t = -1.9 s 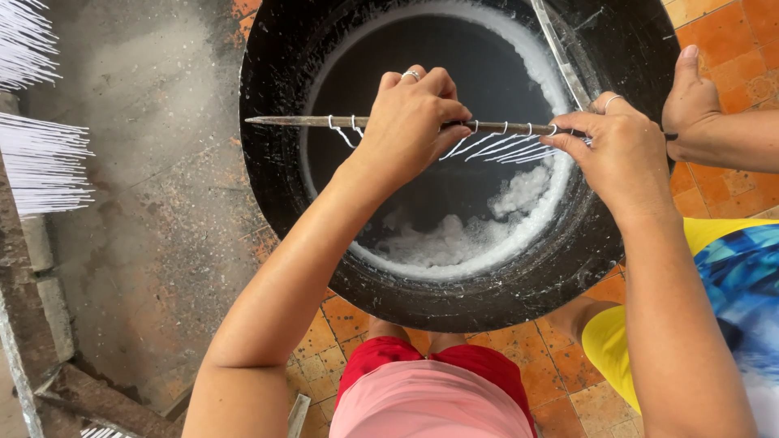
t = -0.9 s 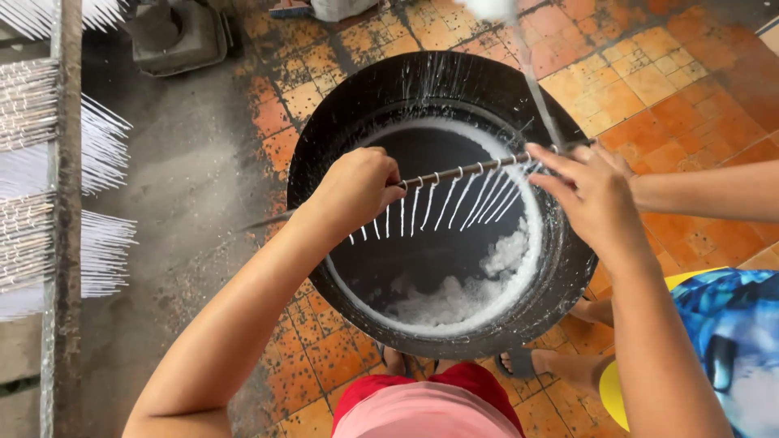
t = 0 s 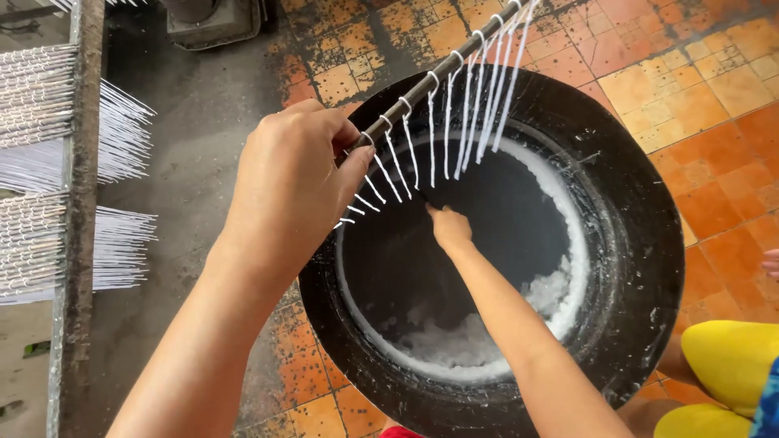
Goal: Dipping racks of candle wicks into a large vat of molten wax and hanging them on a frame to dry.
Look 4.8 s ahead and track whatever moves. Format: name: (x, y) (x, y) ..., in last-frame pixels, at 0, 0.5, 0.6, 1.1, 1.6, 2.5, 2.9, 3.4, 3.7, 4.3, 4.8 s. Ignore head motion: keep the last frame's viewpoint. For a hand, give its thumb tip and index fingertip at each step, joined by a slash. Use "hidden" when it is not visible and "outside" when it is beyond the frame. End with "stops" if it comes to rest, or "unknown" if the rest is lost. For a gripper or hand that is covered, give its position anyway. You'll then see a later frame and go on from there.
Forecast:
wooden rod with white wicks: (392, 116) (400, 126) (403, 124) (431, 130) (468, 145) (453, 211) (457, 237) (456, 239) (452, 241) (446, 225) (466, 260)
wax-coated metal ladle: (422, 198) (509, 292) (523, 292) (473, 186) (558, 278) (526, 309) (525, 299) (526, 295) (530, 269) (597, 196) (657, 316)
left hand: (364, 154)/(353, 161) (377, 154)/(367, 160) (379, 153)/(369, 160) (408, 155)/(398, 157) (436, 173)/(427, 165) (435, 218)/(430, 215) (441, 242)/(439, 240) (440, 242)/(438, 243) (438, 244)/(436, 245) (437, 234)/(432, 230) (441, 271)/(434, 262)
right hand: (445, 221)/(427, 205) (567, 327)/(526, 305) (581, 320)/(541, 300) (503, 216)/(480, 197) (582, 317)/(571, 308) (546, 373)/(541, 351) (544, 367)/(541, 348) (545, 365)/(541, 345) (549, 359)/(545, 326) (562, 274)/(557, 256) (566, 267)/(564, 245)

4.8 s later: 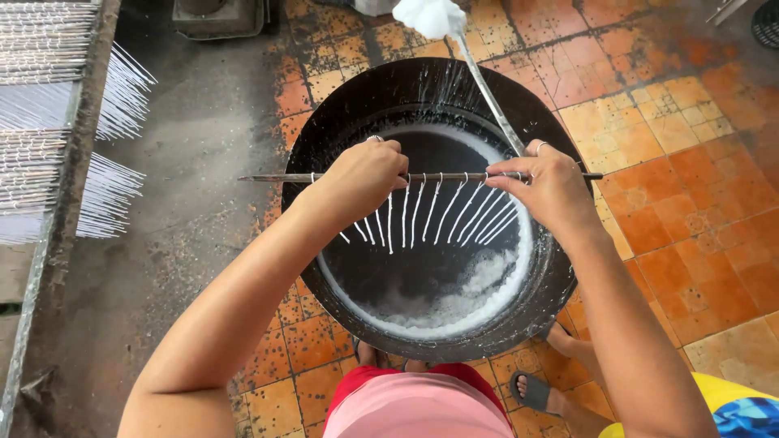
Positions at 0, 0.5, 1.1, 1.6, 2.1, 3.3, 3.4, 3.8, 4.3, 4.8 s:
wooden rod with white wicks: (420, 178) (406, 175) (416, 177) (420, 177) (424, 181) (387, 111) (385, 100) (387, 83) (395, 84) (394, 117)
wax-coated metal ladle: (478, 79) (478, 79) (478, 79) (478, 79) (478, 79) (463, 161) (439, 153) (389, 189) (439, 183) (471, 184)
left hand: (399, 186)/(395, 181) (388, 181)/(384, 178) (453, 188)/(450, 164) (444, 185)/(443, 176) (389, 188)/(390, 172) (381, 120)/(373, 123) (378, 109)/(371, 115) (385, 92)/(373, 91) (392, 93)/(381, 93) (386, 129)/(381, 121)
right hand: (493, 186)/(492, 169) (505, 185)/(503, 170) (509, 189)/(511, 174) (507, 192)/(510, 178) (511, 193)/(510, 180) (477, 208)/(474, 194) (449, 193)/(447, 181) (402, 216)/(393, 211) (466, 228)/(460, 220) (491, 228)/(484, 219)

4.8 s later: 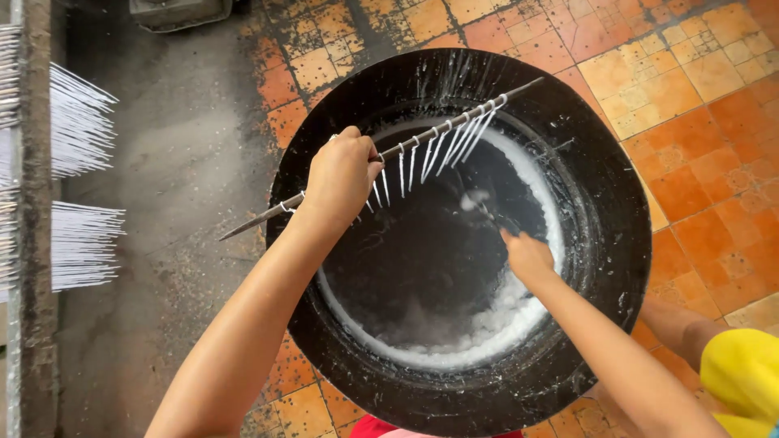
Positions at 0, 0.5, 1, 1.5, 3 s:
wooden rod with white wicks: (385, 155) (416, 191) (420, 230) (420, 230) (414, 205)
wax-coated metal ladle: (488, 214) (525, 281) (509, 283) (509, 278) (515, 284)
left hand: (376, 170)/(368, 163) (403, 202)/(398, 202) (412, 235)/(409, 236) (412, 235)/(409, 236) (406, 211)/(404, 208)
right hand: (514, 248)/(504, 235) (553, 334)/(548, 314) (540, 344)/(536, 320) (540, 340)/(536, 318) (544, 337)/(540, 313)

